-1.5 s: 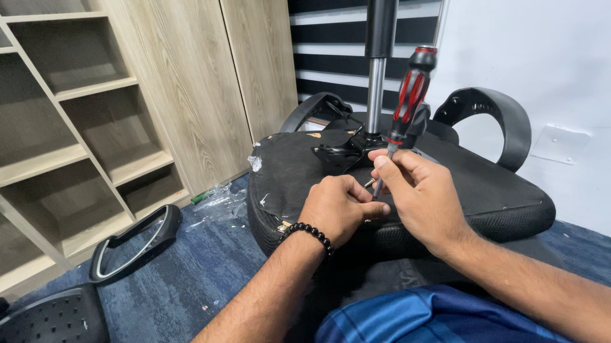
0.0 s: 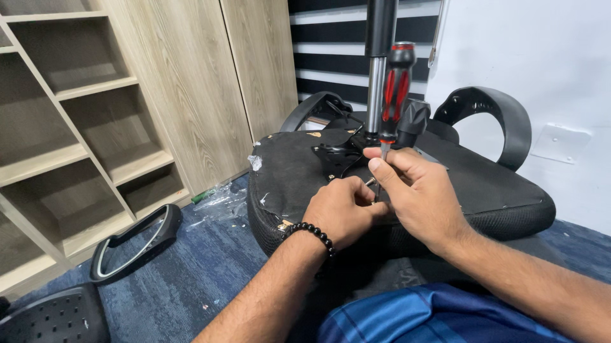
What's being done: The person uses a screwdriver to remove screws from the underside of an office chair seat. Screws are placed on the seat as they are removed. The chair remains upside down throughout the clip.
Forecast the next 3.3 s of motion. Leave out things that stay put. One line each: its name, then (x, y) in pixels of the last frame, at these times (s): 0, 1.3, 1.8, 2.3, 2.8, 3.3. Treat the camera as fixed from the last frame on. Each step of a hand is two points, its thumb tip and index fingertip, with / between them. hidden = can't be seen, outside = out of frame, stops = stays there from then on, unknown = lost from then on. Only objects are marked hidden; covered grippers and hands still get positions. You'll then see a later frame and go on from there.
red and black screwdriver: (394, 103) (440, 117) (420, 122) (406, 112) (338, 118) (358, 133)
silver screw: (375, 201) hidden hidden (343, 198) stops
left hand: (387, 209)/(367, 206) (373, 199)/(368, 194) (365, 182)/(354, 186) (330, 178)/(319, 177) (304, 206)/(303, 195) (308, 208)/(308, 208)
right hand: (377, 166)/(368, 164) (403, 146)/(401, 148) (418, 140)/(393, 150) (399, 128)/(386, 124) (330, 124)/(322, 137) (346, 144)/(334, 148)

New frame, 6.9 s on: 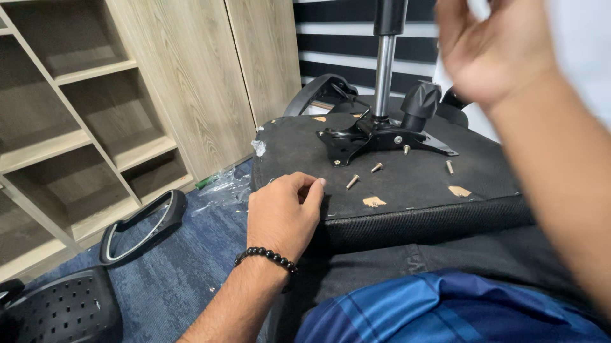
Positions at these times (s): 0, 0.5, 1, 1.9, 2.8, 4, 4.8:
red and black screwdriver: hidden (343, 107) (347, 94) (335, 112) (307, 110) (293, 111) (295, 115)
left hand: (321, 180)/(315, 185) (332, 178)/(317, 165) (319, 198)/(305, 200) (297, 208)/(272, 200) (297, 211)/(285, 209) (293, 212)/(285, 203) (292, 214)/(286, 203)

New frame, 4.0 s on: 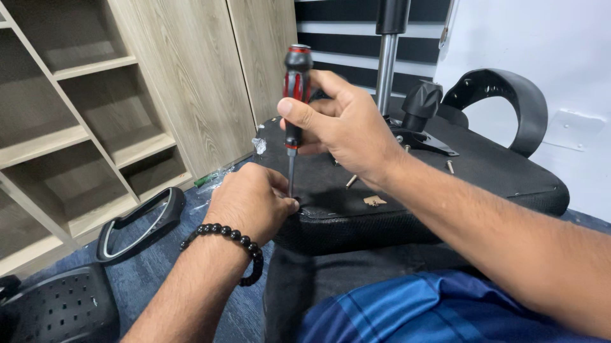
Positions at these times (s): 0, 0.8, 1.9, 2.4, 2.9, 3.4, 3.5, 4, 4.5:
left hand: (294, 208)/(286, 200) (293, 211)/(287, 200) (295, 197)/(283, 203) (296, 194)/(284, 199) (300, 195)/(288, 196) (302, 197)/(286, 197) (300, 197)/(288, 194) (295, 191)/(286, 191) (299, 196)/(286, 194)
right hand: (287, 106)/(288, 85) (288, 42)/(278, 51) (283, 34)/(278, 89) (289, 75)/(281, 100) (323, 49)/(285, 103) (325, 32)/(302, 109) (324, 32)/(299, 110) (269, 2)/(264, 52) (255, 20)/(277, 69)

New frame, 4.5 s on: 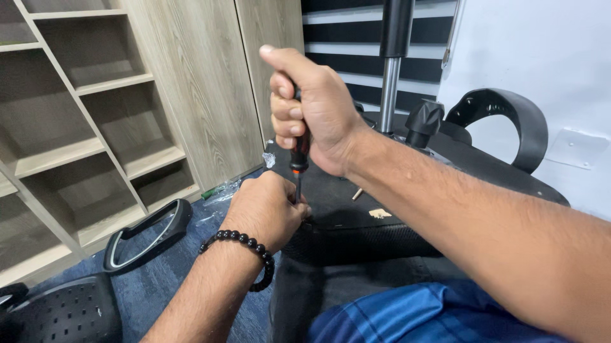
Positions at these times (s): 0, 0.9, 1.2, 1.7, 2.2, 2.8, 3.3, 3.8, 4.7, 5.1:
red and black screwdriver: (300, 135) (309, 128) (307, 127) (298, 123) (302, 121) (304, 121) (312, 121) (314, 120) (306, 121) (305, 123)
left hand: (307, 211)/(295, 209) (301, 217)/(300, 209) (308, 217)/(297, 213) (306, 198)/(294, 205) (311, 197)/(292, 206) (306, 200)/(295, 205) (310, 199)/(298, 205) (314, 197)/(298, 208) (311, 204)/(296, 209) (308, 196)/(300, 196)
right hand: (273, 50)/(291, 93) (313, 60)/(304, 84) (324, 67)/(295, 88) (296, 103)/(302, 98) (292, 130)/(295, 124) (293, 131)/(306, 114) (300, 129)/(309, 112) (302, 124)/(305, 130) (295, 135)/(312, 125) (308, 127)/(293, 140)

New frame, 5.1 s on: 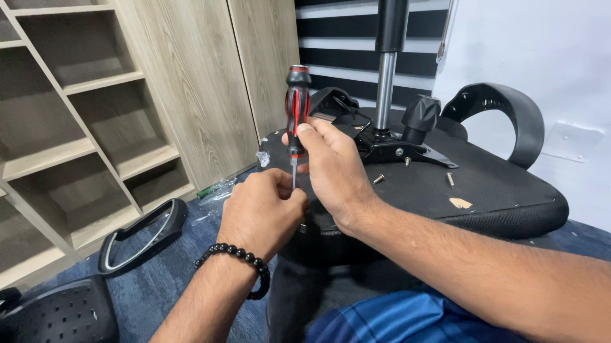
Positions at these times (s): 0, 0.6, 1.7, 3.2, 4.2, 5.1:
red and black screwdriver: (296, 122) (305, 118) (319, 122) (302, 117) (299, 119) (295, 118)
right hand: (299, 126)/(285, 139) (302, 124)/(299, 123) (307, 128)/(312, 127) (290, 133)/(303, 121) (295, 133)/(296, 118) (284, 147)/(291, 124)

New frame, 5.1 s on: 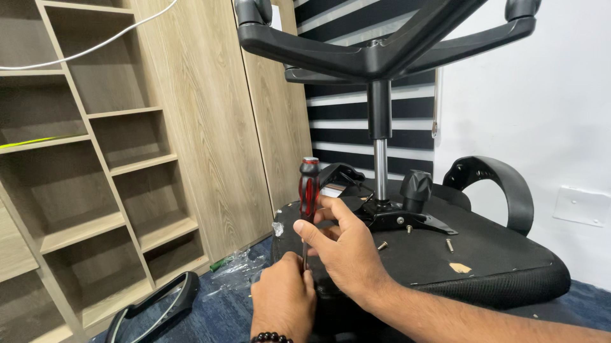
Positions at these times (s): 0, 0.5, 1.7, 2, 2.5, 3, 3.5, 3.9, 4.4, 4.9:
red and black screwdriver: (307, 202) (310, 202) (305, 202) (309, 204) (316, 202) (305, 200) (308, 199) (291, 207) (305, 204) (308, 201)
right hand: (299, 226)/(304, 205) (302, 225)/(306, 203) (301, 218)/(304, 213) (301, 221)/(305, 212) (304, 218)/(317, 202) (303, 220)/(306, 208) (304, 214)/(313, 212) (292, 226)/(300, 219) (294, 225)/(301, 221) (299, 222)/(302, 221)

